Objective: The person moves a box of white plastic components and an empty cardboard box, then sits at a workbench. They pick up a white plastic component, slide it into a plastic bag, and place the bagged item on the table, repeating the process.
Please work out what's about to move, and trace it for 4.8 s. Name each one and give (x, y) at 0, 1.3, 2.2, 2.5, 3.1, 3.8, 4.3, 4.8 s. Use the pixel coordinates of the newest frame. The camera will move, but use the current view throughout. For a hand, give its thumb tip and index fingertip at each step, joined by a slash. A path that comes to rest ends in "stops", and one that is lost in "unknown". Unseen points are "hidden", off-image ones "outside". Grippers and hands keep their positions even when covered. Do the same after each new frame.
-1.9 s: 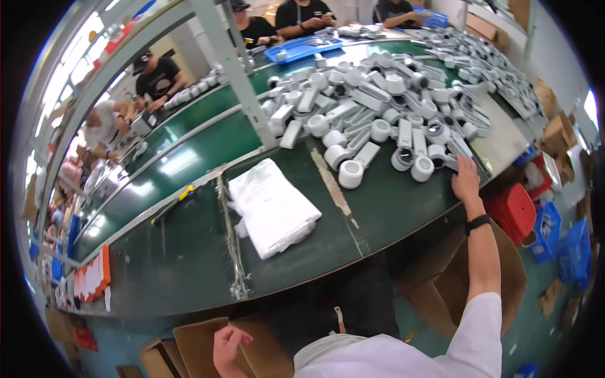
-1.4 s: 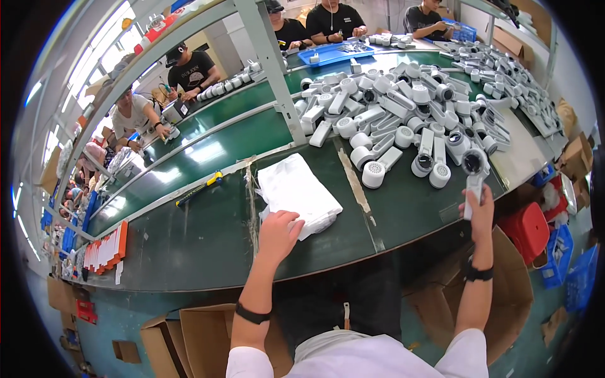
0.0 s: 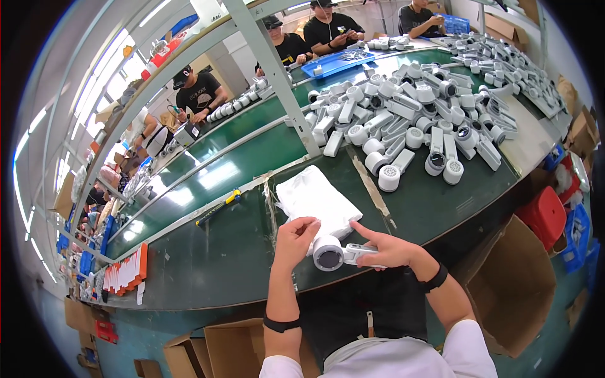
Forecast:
white handheld fan: (342, 253) (369, 212) (367, 257) (364, 251) (358, 262) (362, 252) (363, 238) (365, 243)
translucent plastic bag: (318, 203) (322, 207) (342, 227) (341, 226) (344, 232) (348, 229) (352, 220) (357, 215)
left hand: (317, 224)/(316, 221) (314, 228)/(316, 223) (339, 228)/(338, 222) (339, 235)/(339, 224) (341, 230)/(343, 224) (347, 233)/(349, 231) (351, 242)/(356, 236) (337, 226)/(339, 222)
right hand: (361, 263)/(357, 221) (352, 229)/(362, 219) (374, 265)/(378, 222) (370, 261)/(364, 237) (367, 271)/(362, 227) (368, 260)/(364, 242) (365, 249)/(371, 226) (362, 243)/(364, 231)

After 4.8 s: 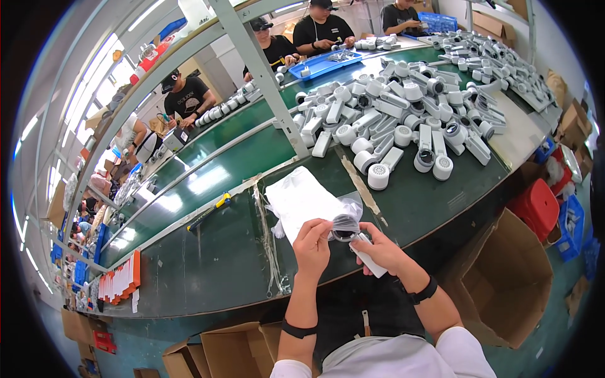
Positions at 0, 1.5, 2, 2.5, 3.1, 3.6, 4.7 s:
white handheld fan: (356, 242) (352, 224) (311, 229) (215, 253) stops
white handheld fan: (384, 169) (384, 169) (384, 169) (384, 169) (382, 176) (391, 202) (356, 264)
translucent plastic bag: (347, 215) (352, 227) (315, 227) (216, 251) (220, 255) stops
left hand: (327, 226)/(329, 222) (342, 249)/(339, 240) (325, 248)/(323, 237) (232, 272)/(220, 267) (298, 241)/(288, 232) (312, 222)/(310, 219) (323, 225)/(324, 223)
right hand: (353, 242)/(355, 230) (356, 223)/(354, 215) (352, 227)/(350, 221) (381, 208)/(377, 201) (396, 184)/(392, 170) (391, 211)/(390, 207) (359, 269)/(354, 246)

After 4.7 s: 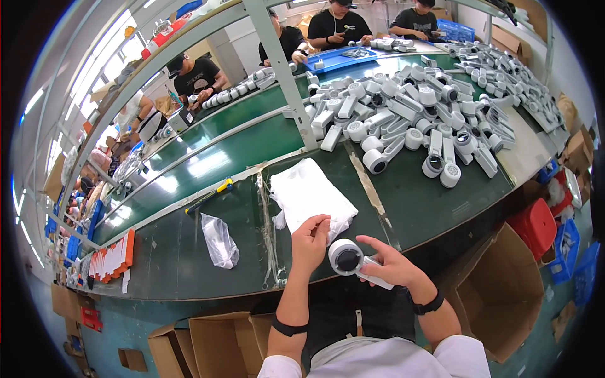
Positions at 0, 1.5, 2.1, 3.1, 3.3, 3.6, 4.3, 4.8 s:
white handheld fan: (357, 263) (374, 253) (366, 222) (296, 221) (248, 222) (234, 231) stops
white handheld fan: (383, 156) (383, 156) (383, 156) (383, 156) (383, 156) (383, 156) (384, 162) (381, 181)
translucent plastic bag: (315, 201) (349, 216) (360, 217) (304, 224) (252, 223) (236, 233) stops
left hand: (328, 220)/(328, 218) (350, 225)/(352, 222) (366, 242)/(368, 234) (304, 242)/(304, 229) (261, 247)/(249, 237) (241, 251)/(226, 247) (323, 228)/(319, 225) (319, 219)/(317, 215)
right hand: (361, 268)/(357, 244) (385, 264)/(384, 217) (366, 231)/(373, 213) (355, 240)/(354, 233) (356, 248)/(355, 243) (358, 245)/(359, 241) (397, 165)/(389, 153) (386, 199)/(389, 184)

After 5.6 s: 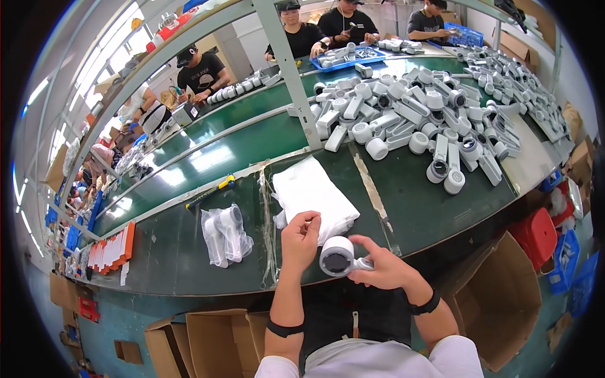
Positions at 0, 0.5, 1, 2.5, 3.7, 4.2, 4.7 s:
white handheld fan: (348, 261) (348, 237) (365, 207) (367, 237) (365, 242) (357, 230) (359, 219)
translucent plastic bag: (315, 200) (315, 202) (316, 201) (345, 208) (347, 215) (349, 222) (359, 221)
left hand: (318, 218)/(318, 215) (323, 223)/(326, 220) (323, 221)/(324, 219) (343, 220)/(344, 218) (335, 223)/(335, 221) (341, 234)/(339, 231) (338, 244)/(332, 231)
right hand: (351, 272)/(353, 242) (342, 257)/(341, 231) (349, 224)/(358, 212) (363, 257)/(362, 231) (369, 250)/(366, 216) (354, 238)/(362, 220) (358, 226)/(364, 209)

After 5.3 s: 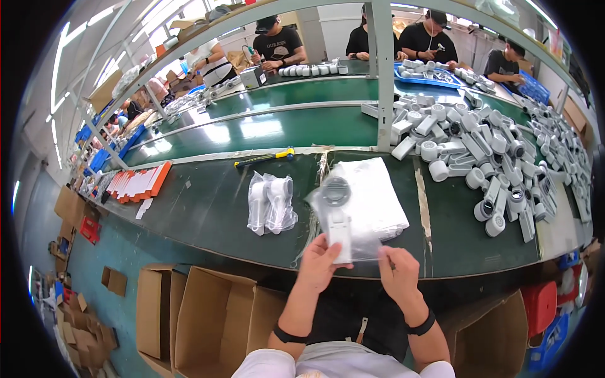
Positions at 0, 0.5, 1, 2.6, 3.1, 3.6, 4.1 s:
white handheld fan: (337, 214) (231, 210) (243, 206) stops
white handheld fan: (498, 215) (498, 215) (498, 215) (412, 217) (420, 215) (400, 250) (391, 234)
translucent plastic bag: (342, 215) (228, 207) (241, 206) stops
translucent plastic bag: hidden (369, 201) (369, 201) (371, 200) (375, 208) (386, 215) (385, 229)
left hand: (334, 242)/(338, 233) (232, 226)/(219, 219) (327, 220)/(320, 204) (383, 221)/(382, 219) (371, 208)/(370, 205) (381, 213)/(380, 212) (376, 218)/(376, 215)
right hand: (383, 254)/(384, 250) (411, 257)/(414, 250) (508, 226)/(503, 209) (391, 231)/(406, 222) (405, 228)/(421, 218) (405, 265)/(417, 228) (391, 245)/(399, 225)

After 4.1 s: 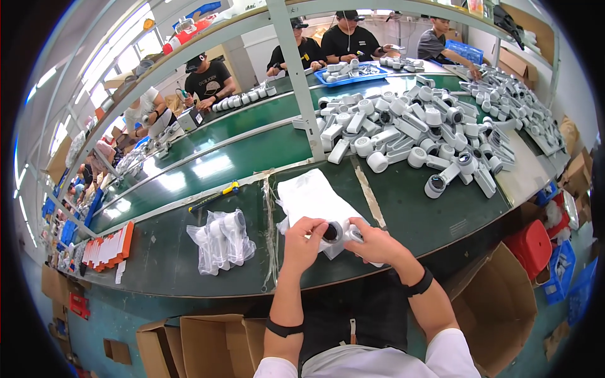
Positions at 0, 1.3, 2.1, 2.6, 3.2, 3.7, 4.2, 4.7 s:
white handheld fan: (344, 235) (300, 231) (194, 254) stops
white handheld fan: (442, 180) (442, 180) (442, 180) (442, 182) (428, 198) (376, 224) (362, 205) (361, 206)
translucent plastic bag: (336, 232) (306, 232) (194, 253) stops
left hand: (325, 225)/(324, 222) (309, 256)/(316, 245) (198, 272)/(188, 269) (326, 245)/(320, 234) (339, 239)/(337, 235) (324, 222)/(322, 219) (326, 221)/(327, 217) (315, 216)/(318, 212)
right hand: (348, 245)/(351, 224) (346, 237)/(345, 237) (398, 227)/(398, 222) (451, 189)/(443, 173) (424, 213)/(422, 201) (361, 239)/(364, 230) (345, 223)/(359, 204) (352, 220)/(364, 205)

